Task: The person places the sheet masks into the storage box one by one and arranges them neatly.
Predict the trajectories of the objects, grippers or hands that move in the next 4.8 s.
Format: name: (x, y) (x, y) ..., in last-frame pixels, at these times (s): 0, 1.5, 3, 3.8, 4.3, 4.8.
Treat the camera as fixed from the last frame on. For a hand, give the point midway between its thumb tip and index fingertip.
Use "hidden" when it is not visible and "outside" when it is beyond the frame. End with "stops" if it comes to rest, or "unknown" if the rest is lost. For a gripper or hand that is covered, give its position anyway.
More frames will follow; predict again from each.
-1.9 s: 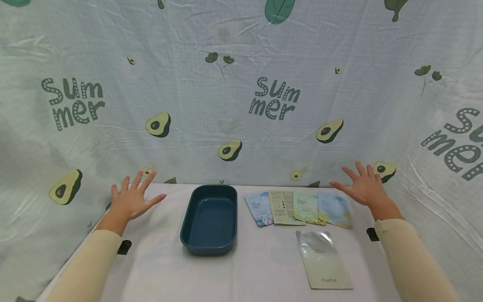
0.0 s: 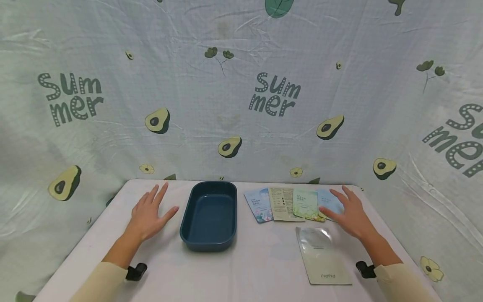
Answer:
left hand: (169, 196) (180, 217) stops
right hand: (323, 200) (317, 229) stops

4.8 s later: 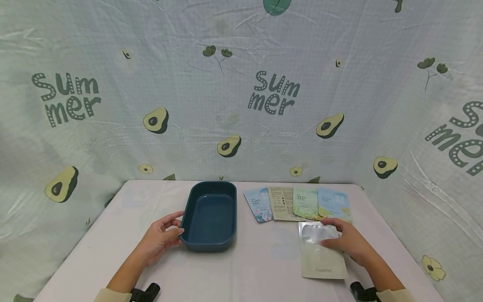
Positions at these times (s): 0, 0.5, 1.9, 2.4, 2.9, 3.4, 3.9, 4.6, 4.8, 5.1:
silver-white sheet mask packet: (321, 249) (316, 246) (294, 239) (282, 235) (270, 229) (256, 223) (241, 218) (225, 213) (221, 211) (217, 210)
right hand: (317, 233) (313, 231) (294, 220) (283, 216) (272, 210) (258, 204) (245, 200) (231, 196) (227, 195) (223, 194)

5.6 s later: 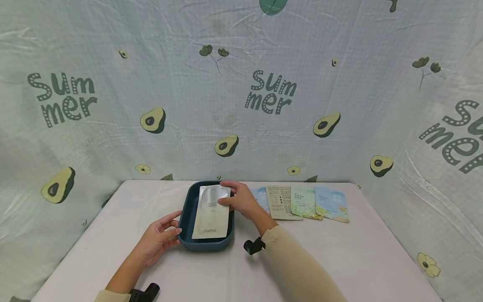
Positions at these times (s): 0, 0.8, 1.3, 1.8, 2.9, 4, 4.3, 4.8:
silver-white sheet mask packet: (212, 211) (210, 216) (209, 217) (209, 219) stops
right hand: (215, 192) (212, 197) (212, 200) (214, 203) (230, 204) (255, 212) (266, 213) (290, 210)

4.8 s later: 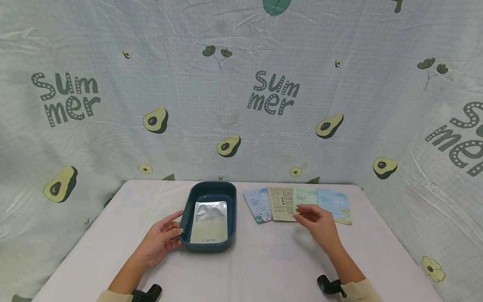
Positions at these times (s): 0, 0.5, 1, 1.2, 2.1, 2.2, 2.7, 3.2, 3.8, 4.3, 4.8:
right hand: (292, 212) (312, 208) (324, 204) (327, 203) (338, 195) (339, 195) (341, 195) (339, 196) (340, 199) stops

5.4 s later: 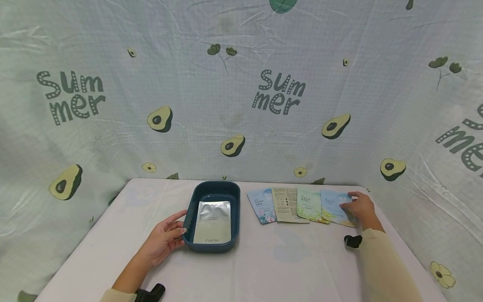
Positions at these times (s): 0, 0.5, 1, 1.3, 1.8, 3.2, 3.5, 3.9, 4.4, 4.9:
light blue sheet mask packet with yellow flowers: (339, 208) (339, 209) (340, 210) (341, 211) (341, 214) (329, 219) (325, 220) (319, 221) (311, 223) (302, 224)
right hand: (344, 201) (346, 202) (348, 202) (349, 203) (348, 205) (335, 208) (330, 209) (324, 210) (316, 211) (307, 211)

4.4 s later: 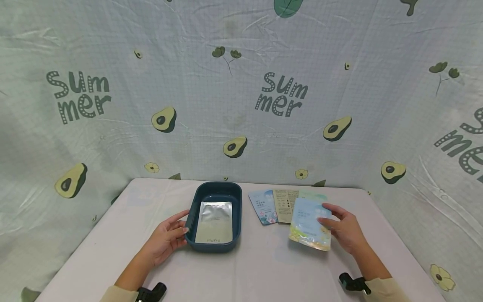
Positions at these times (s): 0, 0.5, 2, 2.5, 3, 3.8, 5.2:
light blue sheet mask packet with yellow flowers: (312, 224) (303, 224) (276, 223) (261, 220) (247, 217) (227, 218) (216, 221)
right hand: (317, 212) (308, 212) (281, 210) (267, 206) (252, 203) (232, 201) (220, 207)

